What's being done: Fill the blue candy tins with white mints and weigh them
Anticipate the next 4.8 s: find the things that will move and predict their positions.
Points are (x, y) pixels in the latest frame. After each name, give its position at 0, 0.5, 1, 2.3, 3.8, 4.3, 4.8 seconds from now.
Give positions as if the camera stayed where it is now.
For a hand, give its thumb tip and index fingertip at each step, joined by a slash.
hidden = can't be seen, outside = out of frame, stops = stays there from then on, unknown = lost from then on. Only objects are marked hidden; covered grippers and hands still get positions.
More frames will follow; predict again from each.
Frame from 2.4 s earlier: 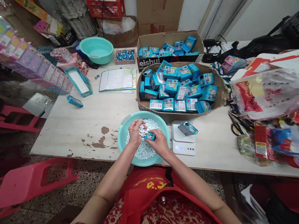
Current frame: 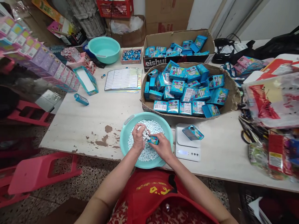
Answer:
blue candy tin: (153, 140) (154, 140) (154, 138) (154, 139) (214, 162) (195, 133) (193, 132)
left hand: (145, 125)/(143, 127) (145, 122)/(143, 126) (146, 120)/(146, 125) (141, 125)/(141, 129) (190, 128)/(189, 129) unknown
right hand: (151, 141)/(151, 136) (151, 141)/(152, 135) (150, 141)/(151, 134) (152, 143)/(154, 136) (211, 161)/(215, 157) (197, 135)/(201, 129) (219, 158)/(216, 156)

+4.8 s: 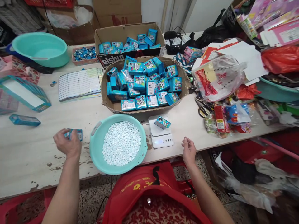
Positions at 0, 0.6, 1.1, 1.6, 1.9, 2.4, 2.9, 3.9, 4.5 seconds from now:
blue candy tin: (163, 123) (163, 123) (161, 121) (144, 128) (134, 132) (77, 130) (78, 134) stops
blue candy tin: (128, 105) (128, 105) (128, 105) (128, 105) (128, 105) (128, 107) (134, 107) (147, 132) (128, 144)
right hand: (185, 139)/(184, 137) (185, 146)/(185, 145) (158, 123)/(162, 119) (144, 131)/(143, 125) (134, 137)/(134, 128) (129, 107)/(128, 102) (132, 115)/(137, 101) (140, 140)/(142, 133) (127, 149)/(125, 143)

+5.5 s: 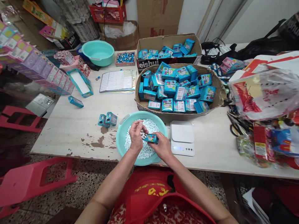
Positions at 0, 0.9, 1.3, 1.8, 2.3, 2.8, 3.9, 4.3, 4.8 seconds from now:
blue candy tin: (150, 138) (161, 133) (153, 135) (149, 139) (148, 137) (151, 135) (152, 138) (153, 137) (176, 133)
left hand: (142, 122)/(142, 122) (159, 141)/(159, 136) (145, 137)/(143, 137) (136, 123)/(136, 126) (139, 120)/(138, 121) (139, 117)/(140, 123) (143, 118)/(143, 126) (135, 119)/(136, 126) (149, 112)/(149, 111)
right hand: (150, 141)/(150, 136) (157, 136)/(162, 131) (150, 139)/(154, 134) (146, 142)/(148, 136) (147, 140)/(148, 134) (148, 138)/(149, 132) (149, 141)/(151, 134) (151, 140)/(154, 134) (175, 137)/(178, 131)

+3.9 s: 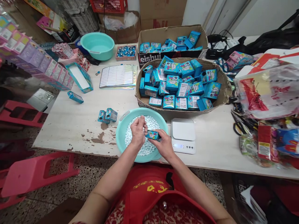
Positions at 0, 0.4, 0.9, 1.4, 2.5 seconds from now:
blue candy tin: (152, 135) (153, 134) (177, 131) (188, 124) (198, 123)
blue candy tin: (169, 102) (169, 102) (169, 102) hidden (171, 111)
left hand: (143, 114)/(143, 123) (135, 116)/(136, 123) (149, 108)/(149, 108) unknown
right hand: (149, 138)/(151, 132) (151, 138)/(154, 131) (176, 135)/(180, 129) (187, 126)/(190, 122) (203, 136)/(205, 129)

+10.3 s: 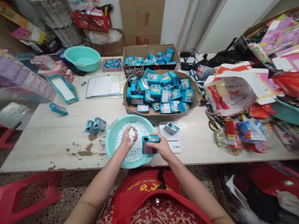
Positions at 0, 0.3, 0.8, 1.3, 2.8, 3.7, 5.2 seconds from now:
blue candy tin: (150, 144) (143, 138) (141, 138) (141, 136) (140, 139) (140, 137) (154, 140)
left hand: (133, 125)/(133, 129) (133, 122)/(132, 125) (132, 120)/(131, 125) (132, 122)/(133, 124) (129, 129)/(128, 131) (130, 121)/(128, 125) (142, 127)/(139, 128)
right hand: (146, 143)/(149, 136) (138, 139)/(141, 133) (138, 139)/(139, 133) (137, 139)/(139, 132) (139, 142)/(139, 136) (138, 140)/(137, 134) (151, 144)/(154, 137)

